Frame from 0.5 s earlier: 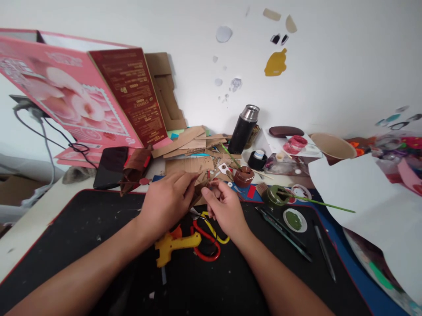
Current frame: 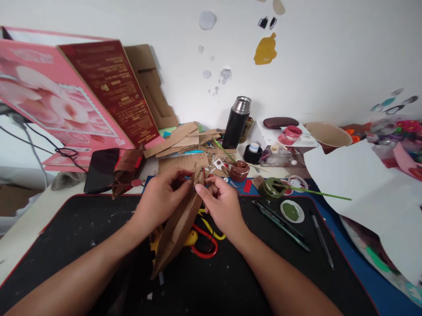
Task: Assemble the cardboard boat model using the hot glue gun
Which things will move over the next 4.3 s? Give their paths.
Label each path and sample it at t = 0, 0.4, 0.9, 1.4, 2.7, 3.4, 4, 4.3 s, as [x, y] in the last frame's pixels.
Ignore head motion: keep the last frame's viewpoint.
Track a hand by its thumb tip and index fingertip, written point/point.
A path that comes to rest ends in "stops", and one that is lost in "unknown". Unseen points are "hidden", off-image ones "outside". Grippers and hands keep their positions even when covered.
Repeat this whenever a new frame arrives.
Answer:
brown cardboard boat hull: [179, 225] [178, 225] [174, 227] [171, 229] [171, 231] [174, 231] [175, 233] [174, 238]
left hand: [193, 180]/[193, 176] [193, 180]/[196, 177] [193, 183]/[198, 181] [195, 184]/[200, 184] [194, 186]/[203, 182] [196, 185]/[203, 180] [191, 183]/[202, 175] [190, 185]/[200, 175]

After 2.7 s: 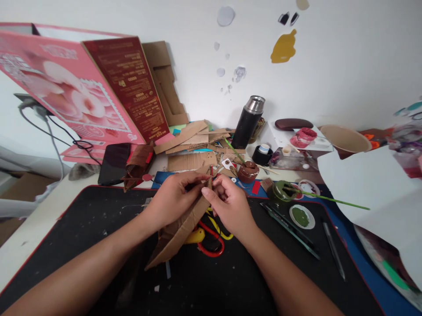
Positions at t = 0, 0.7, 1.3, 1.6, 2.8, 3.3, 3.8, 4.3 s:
brown cardboard boat hull: [180, 227] [183, 227] [185, 230] [184, 234] [182, 234] [183, 234] [184, 235] [189, 232]

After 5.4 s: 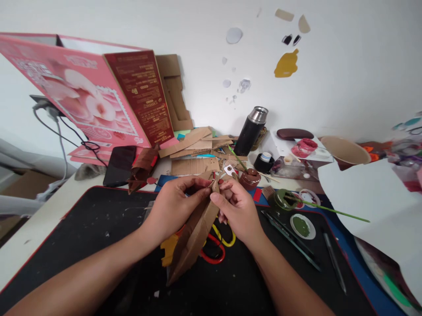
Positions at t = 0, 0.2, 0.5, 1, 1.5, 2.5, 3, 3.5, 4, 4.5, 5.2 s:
brown cardboard boat hull: [193, 234] [193, 233] [194, 233] [197, 243] [202, 250] [208, 253] [205, 249] [200, 245] [199, 239] [194, 242] [189, 239]
left hand: [211, 189]/[214, 188] [211, 188]/[214, 187] [211, 188]/[214, 187] [213, 189]/[215, 187] [220, 194]/[215, 187] [220, 196]/[214, 185] [219, 194]/[213, 182] [218, 190]/[211, 182] [213, 185]/[208, 185] [214, 186]/[207, 188] [217, 196]/[206, 189]
right hand: [210, 192]/[220, 194] [211, 192]/[221, 194] [210, 192]/[221, 193] [214, 191]/[221, 191] [216, 194]/[222, 193] [219, 194]/[221, 196] [218, 192]/[221, 196] [215, 190]/[220, 195] [208, 194]/[215, 193] [207, 197]/[215, 197] [203, 200]/[214, 200]

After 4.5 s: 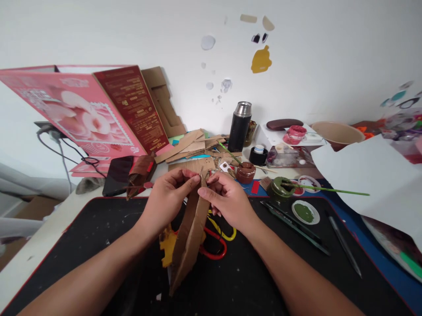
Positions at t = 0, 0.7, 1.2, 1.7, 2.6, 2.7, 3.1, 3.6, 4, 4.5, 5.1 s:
brown cardboard boat hull: [189, 233] [183, 230] [178, 238] [169, 247] [180, 241] [181, 242] [178, 248] [168, 253] [169, 254] [184, 240] [183, 222]
left hand: [203, 177]/[199, 181] [206, 185]/[197, 182] [203, 180]/[193, 181] [202, 181]/[195, 185] [197, 175]/[191, 181] [198, 175]/[195, 181] [198, 176]/[205, 182] [199, 179]/[206, 185] [199, 177]/[205, 181] [190, 171]/[190, 175] [185, 165]/[182, 172]
right hand: [197, 188]/[208, 189] [194, 191]/[207, 192] [191, 194]/[205, 195] [189, 198]/[203, 199] [192, 189]/[195, 194] [192, 189]/[195, 195] [192, 190]/[193, 197] [191, 194]/[193, 201] [192, 194]/[192, 201] [198, 184]/[201, 203] [194, 188]/[197, 190]

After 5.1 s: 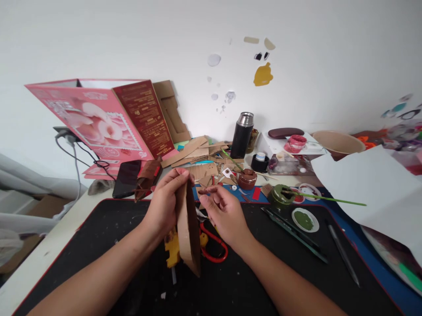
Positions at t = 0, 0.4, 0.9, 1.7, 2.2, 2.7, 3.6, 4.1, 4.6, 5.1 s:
brown cardboard boat hull: [188, 225] [181, 222] [184, 227] [171, 242] [179, 240] [184, 224] [196, 225] [199, 225] [199, 223] [205, 202]
left hand: [191, 172]/[188, 179] [184, 170]/[179, 176] [192, 175]/[184, 181] [184, 169]/[179, 175] [191, 174]/[186, 178] [191, 173]/[185, 178] [226, 175]/[216, 178] [234, 174]/[226, 179] [235, 168]/[225, 177] [218, 204]/[218, 177]
right hand: [199, 194]/[201, 195] [195, 199]/[190, 193] [182, 213]/[184, 209] [193, 198]/[192, 207] [193, 197]/[193, 206] [199, 193]/[195, 192] [210, 188]/[202, 185] [215, 186]/[212, 189] [210, 191]/[211, 202] [216, 181]/[213, 192]

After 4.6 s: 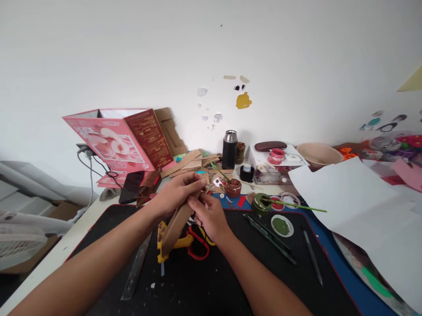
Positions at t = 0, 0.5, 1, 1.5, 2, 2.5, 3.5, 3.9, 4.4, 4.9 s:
brown cardboard boat hull: [178, 221] [187, 206] [194, 208] [191, 213] [167, 223] [162, 221] [175, 224] [177, 227] [180, 227] [181, 225]
left hand: [208, 179]/[204, 186] [199, 208]/[199, 186] [202, 206]/[209, 187] [199, 206]/[206, 189] [192, 191]/[195, 181] [187, 190]/[195, 185] [195, 188]/[200, 183] stops
right hand: [188, 196]/[192, 206] [196, 189]/[196, 198] [199, 185]/[197, 196] [196, 187]/[196, 198] [198, 186]/[200, 208] [199, 185]/[202, 202] [206, 182]/[205, 196] stops

